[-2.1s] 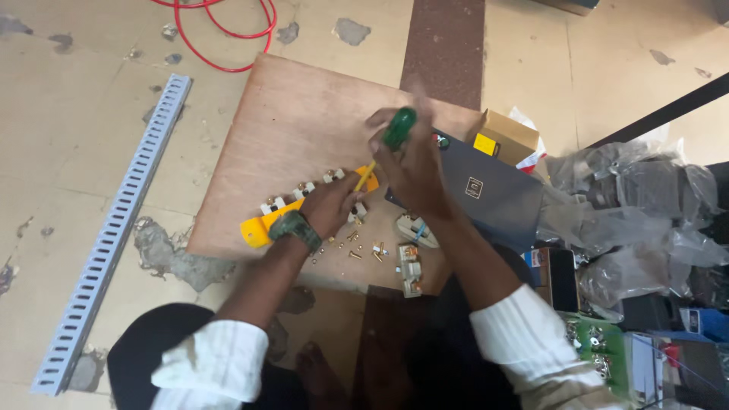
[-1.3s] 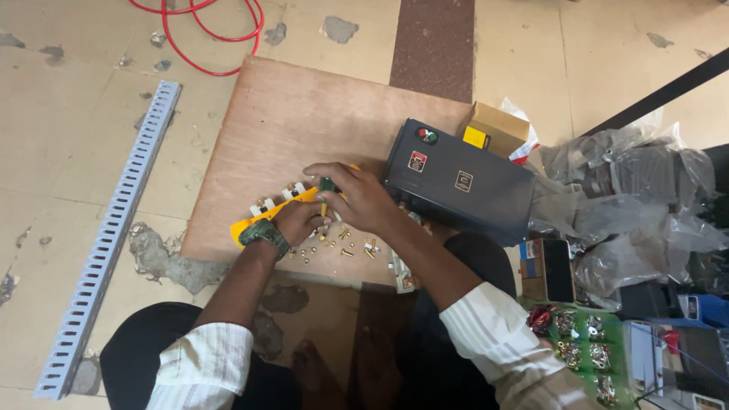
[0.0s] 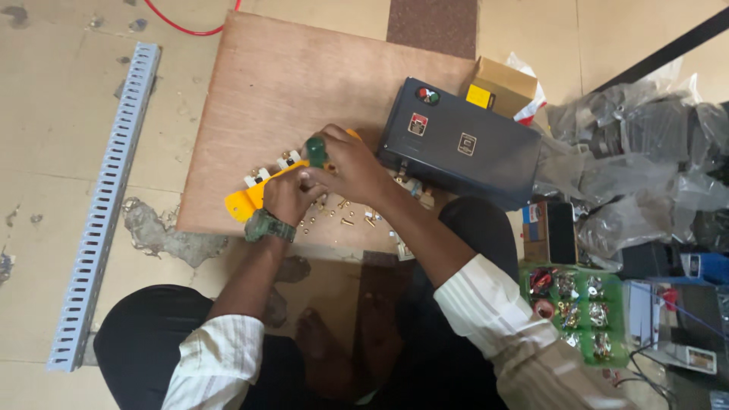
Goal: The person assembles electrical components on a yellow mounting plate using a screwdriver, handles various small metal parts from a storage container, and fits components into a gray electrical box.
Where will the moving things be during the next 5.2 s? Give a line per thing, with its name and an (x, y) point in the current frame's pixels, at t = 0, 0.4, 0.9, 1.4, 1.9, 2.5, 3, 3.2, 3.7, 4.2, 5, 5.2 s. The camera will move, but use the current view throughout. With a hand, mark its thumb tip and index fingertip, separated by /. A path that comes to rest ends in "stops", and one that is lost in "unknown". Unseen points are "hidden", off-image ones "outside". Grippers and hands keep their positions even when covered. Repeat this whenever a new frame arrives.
green-handled screwdriver: (316, 163) (328, 166) (330, 169) (321, 186) (319, 182) (311, 181) (325, 188) (321, 193) (325, 187) (320, 179) stops
yellow mounting plate with white fuse bases: (290, 179) (305, 172) (309, 173) (301, 179) (288, 181) (289, 183) stops
left hand: (323, 186)/(316, 176) (322, 187)/(325, 172) (323, 190)/(323, 183) (322, 204)/(318, 202) (327, 198)/(326, 184) (323, 196)/(322, 187) (332, 203)/(326, 186) (327, 203)/(325, 190) (326, 204)/(329, 190) (325, 200)/(326, 186) (328, 201)/(326, 186) (324, 200)/(320, 184)
right hand: (307, 173)/(310, 155) (324, 185)/(307, 155) (335, 174)/(312, 152) (327, 197)/(314, 183) (318, 187)/(307, 178) (318, 186)/(314, 181) (317, 198)/(313, 187) (320, 201)/(307, 189) (328, 195)/(313, 186) (322, 193)/(305, 184) (315, 191)/(305, 181) (313, 201)/(303, 179)

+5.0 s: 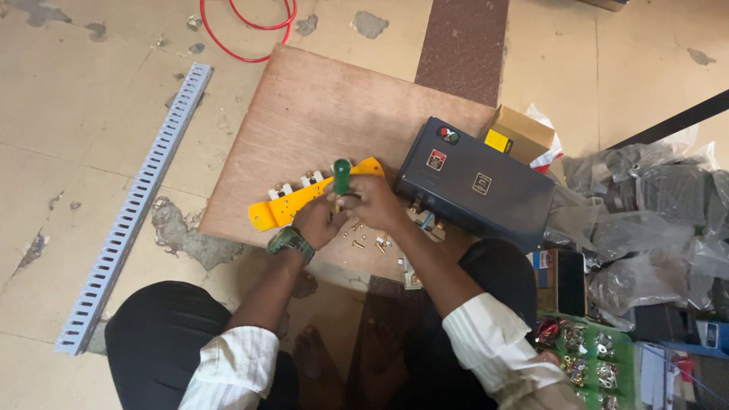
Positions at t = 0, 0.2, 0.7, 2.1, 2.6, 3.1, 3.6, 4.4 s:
green-handled screwdriver: (341, 191) (341, 191) (347, 189) hidden (305, 212) (303, 212) (308, 210) (311, 202)
left hand: (345, 215)/(345, 201) (341, 214)/(340, 199) (306, 202)/(301, 185) (298, 234)/(282, 192) (313, 215)/(315, 207) (308, 217)/(308, 210) (314, 222)/(318, 207) (316, 216)/(302, 212)
right hand: (336, 202)/(327, 192) (333, 210)/(326, 190) (346, 199)/(339, 192) (317, 159)/(313, 187) (286, 178)/(295, 197) (302, 198)/(281, 194) (309, 206)/(287, 172) (307, 214)/(293, 187)

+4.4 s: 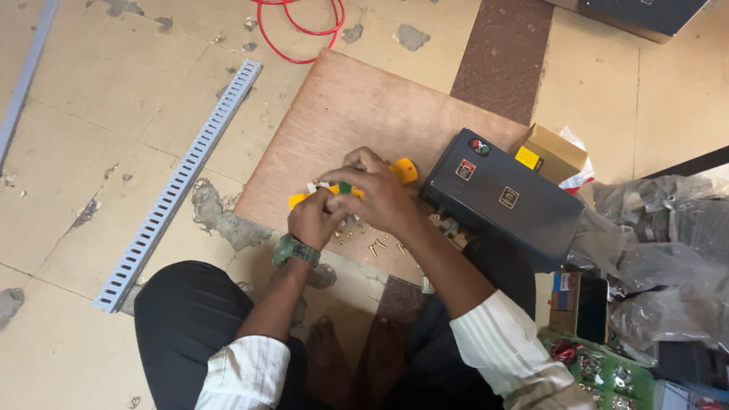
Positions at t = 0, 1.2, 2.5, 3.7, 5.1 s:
green-handled screwdriver: (344, 194) (342, 201) (341, 206) (352, 205) (497, 192)
left hand: (345, 210)/(331, 205) (347, 220)/(339, 206) (342, 224)/(337, 207) (361, 229)/(343, 209) unknown
right hand: (339, 204)/(330, 177) (340, 212)/(336, 201) (336, 223)/(326, 214) (348, 217)/(351, 193) outside

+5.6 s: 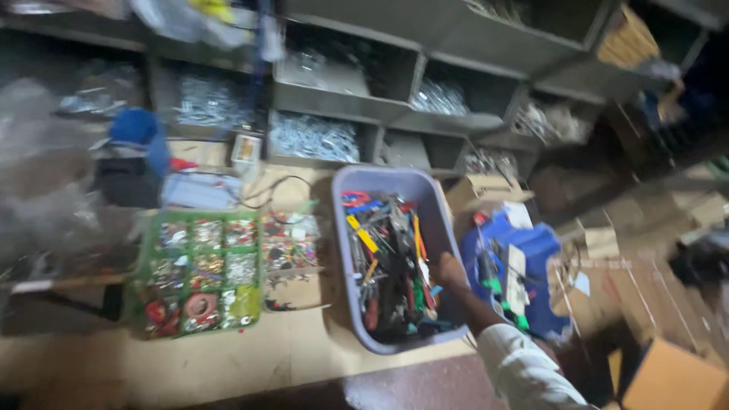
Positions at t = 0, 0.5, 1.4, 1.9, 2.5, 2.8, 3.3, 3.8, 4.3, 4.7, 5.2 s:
metal T-handle socket wrench: hidden hidden hidden (385, 264) (116, 267) outside outside outside outside outside outside
right hand: (430, 260)/(433, 256) (454, 283)/(458, 278) (360, 299)/(358, 299) (382, 289)/(378, 297) (227, 305)/(235, 304) outside outside outside outside outside outside

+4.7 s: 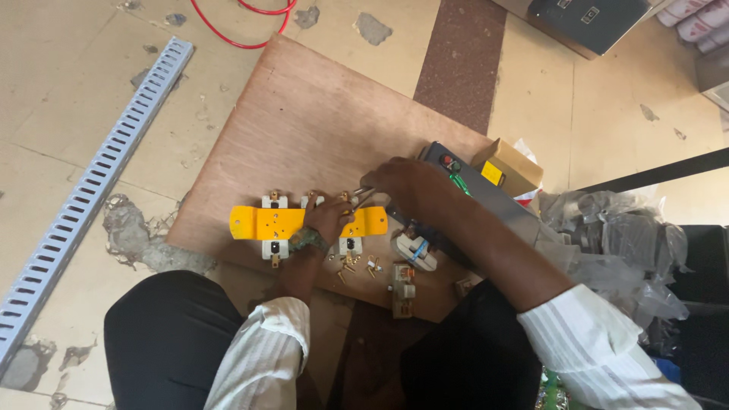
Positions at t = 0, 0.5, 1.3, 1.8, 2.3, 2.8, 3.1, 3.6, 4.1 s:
yellow mounting plate with white fuse bases: (309, 223) (306, 224) (304, 223) (306, 227) (308, 226) (308, 226) (307, 227) (316, 231) (318, 234)
metal T-handle socket wrench: (363, 199) (360, 203) (363, 198) (368, 213) (366, 225) (365, 226) (365, 225) (376, 215) (332, 206)
left hand: (358, 215)/(358, 203) (355, 213)/(355, 202) (352, 205)/(355, 195) (361, 230)/(365, 219) (361, 237)/(360, 223) (360, 235)/(362, 220) (359, 233)/(362, 218) (368, 220)/(368, 212) (327, 210)/(330, 195)
right hand: (386, 192)/(366, 186) (387, 195)/(368, 178) (370, 164)/(387, 176) (394, 199)/(383, 192) (401, 215)/(378, 212) (394, 216)/(376, 201) (385, 217)/(393, 206) (389, 196)/(401, 200) (368, 196)/(346, 189)

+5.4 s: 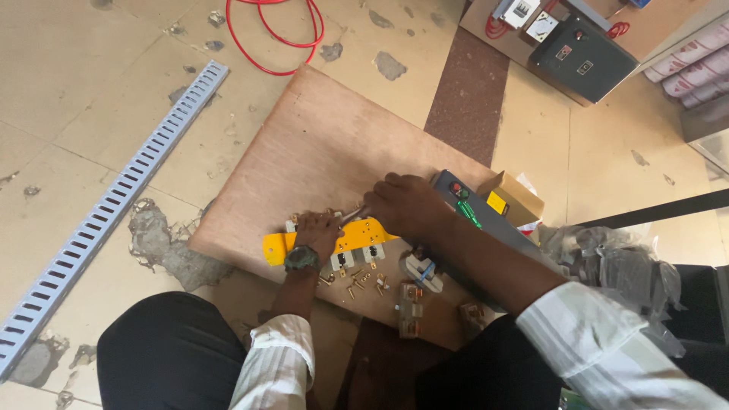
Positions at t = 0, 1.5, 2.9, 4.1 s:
yellow mounting plate with white fuse bases: (331, 239) (323, 240) (319, 246) (329, 244)
metal T-handle socket wrench: (353, 216) (369, 224) (359, 230) (317, 229)
left hand: (347, 230)/(345, 212) (340, 256)/(345, 230) (341, 251)/(343, 233) (313, 238)/(322, 222)
right hand: (377, 213)/(374, 204) (388, 219)/(382, 208) (375, 230)/(374, 214) (338, 218)/(323, 214)

